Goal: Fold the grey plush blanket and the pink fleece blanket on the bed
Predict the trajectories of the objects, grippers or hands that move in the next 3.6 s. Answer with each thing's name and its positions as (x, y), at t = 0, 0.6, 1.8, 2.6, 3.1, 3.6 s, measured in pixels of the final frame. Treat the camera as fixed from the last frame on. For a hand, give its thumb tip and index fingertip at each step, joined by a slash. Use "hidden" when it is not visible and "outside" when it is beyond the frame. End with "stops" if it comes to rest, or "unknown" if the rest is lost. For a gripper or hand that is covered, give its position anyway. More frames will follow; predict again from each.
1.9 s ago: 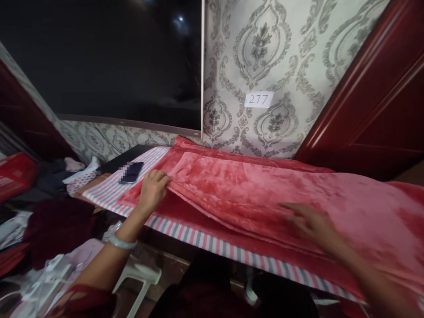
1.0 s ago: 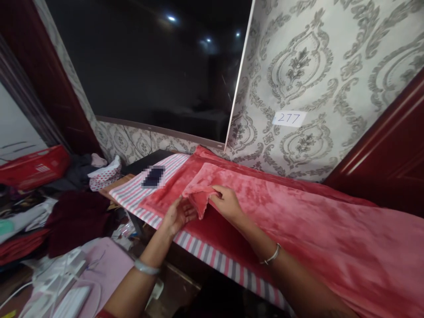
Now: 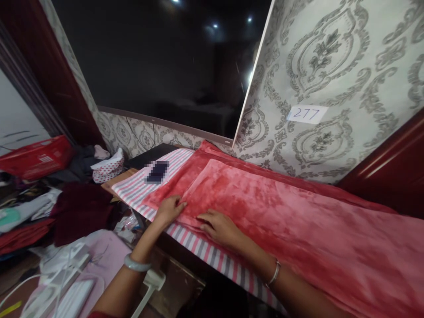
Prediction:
pink fleece blanket: (311, 230) (298, 214) (256, 194) (266, 199) (305, 226) (327, 240)
left hand: (187, 203)/(179, 208) (183, 202)/(177, 209) (172, 192)/(168, 201) (175, 193)/(173, 192) (177, 195)/(173, 190) (181, 194)/(172, 192)
right hand: (201, 226)/(195, 221) (226, 170)/(222, 167) (210, 155)/(210, 157) (232, 235)/(225, 227) (239, 238)/(230, 236) (257, 254)/(250, 242)

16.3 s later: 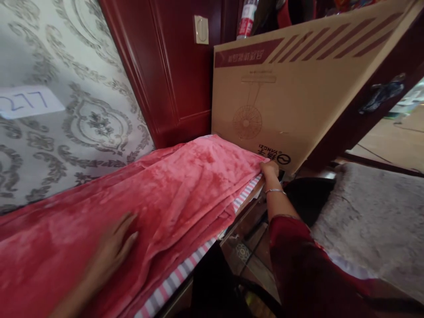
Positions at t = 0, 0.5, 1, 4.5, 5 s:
pink fleece blanket: (113, 221) (126, 211) (123, 218) (154, 195) (167, 191)
left hand: (132, 231)/(134, 216) (137, 236)/(139, 218) (149, 248)/(153, 222) unknown
right hand: (259, 163)/(266, 166) (258, 161)/(263, 160) (268, 141)/(271, 142) (208, 138)/(206, 139) (219, 148)/(219, 143)

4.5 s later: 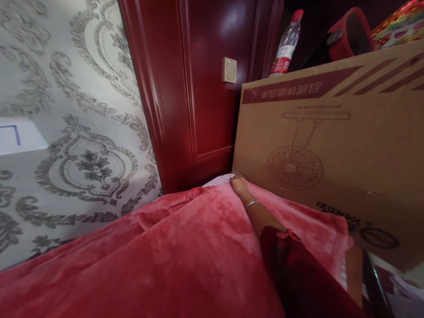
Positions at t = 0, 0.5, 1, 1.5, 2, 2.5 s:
pink fleece blanket: (152, 269) (173, 266) (128, 305) outside hidden hidden
right hand: (234, 179)/(230, 180) (252, 196)/(250, 187) (307, 232)/(303, 220) (303, 262)/(295, 244) outside outside

